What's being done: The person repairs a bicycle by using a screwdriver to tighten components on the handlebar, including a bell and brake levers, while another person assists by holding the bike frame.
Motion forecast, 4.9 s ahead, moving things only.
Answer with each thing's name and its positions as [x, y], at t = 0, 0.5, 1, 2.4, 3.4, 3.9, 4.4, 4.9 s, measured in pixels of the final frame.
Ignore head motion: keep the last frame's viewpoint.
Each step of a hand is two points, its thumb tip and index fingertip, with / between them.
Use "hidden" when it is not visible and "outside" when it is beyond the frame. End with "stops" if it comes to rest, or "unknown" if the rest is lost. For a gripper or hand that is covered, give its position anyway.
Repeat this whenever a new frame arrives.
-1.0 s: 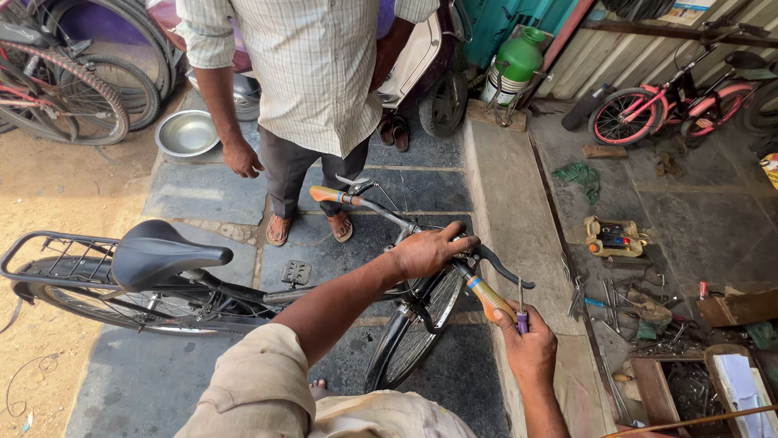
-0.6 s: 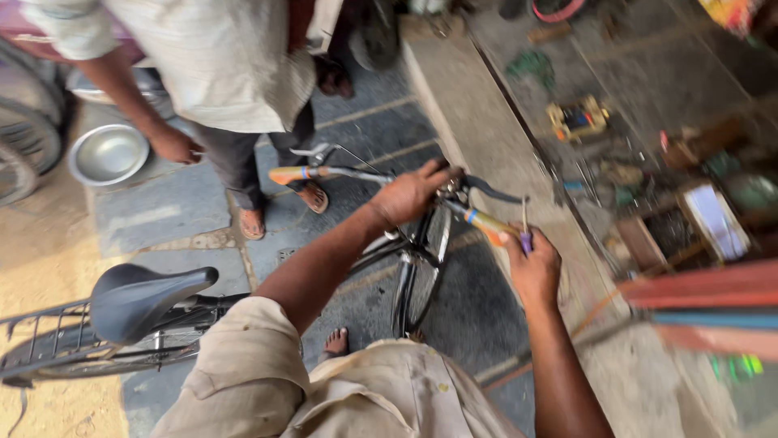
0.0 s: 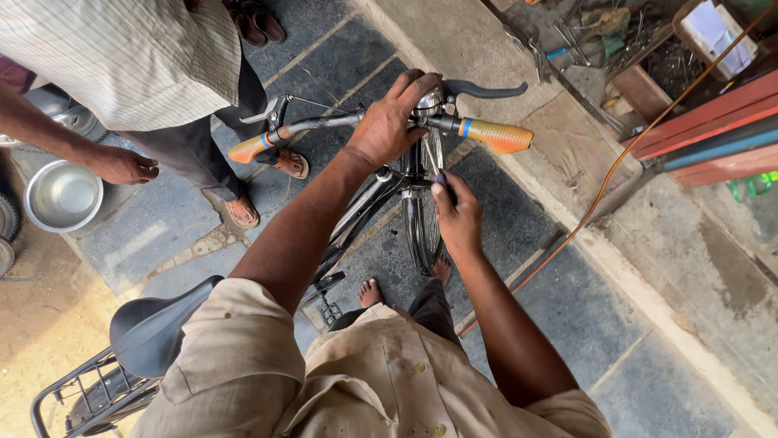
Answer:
purple-handled screwdriver: [439, 174] [429, 159] [427, 156] [444, 157] [577, 238] [471, 280] hidden hidden
left hand: [424, 133]/[439, 74] [419, 130]/[441, 73] [424, 129]/[444, 70] [438, 126]/[454, 73] [421, 135]/[426, 82] [402, 185]/[397, 148] [368, 335]/[362, 337] [408, 316]/[403, 310]
right hand: [432, 187]/[435, 177] [424, 171]/[431, 154] [424, 168]/[429, 153] [440, 164]/[441, 164] [589, 219]/[583, 221] [467, 290]/[469, 292] [471, 327]/[479, 325] [469, 321]/[473, 323]

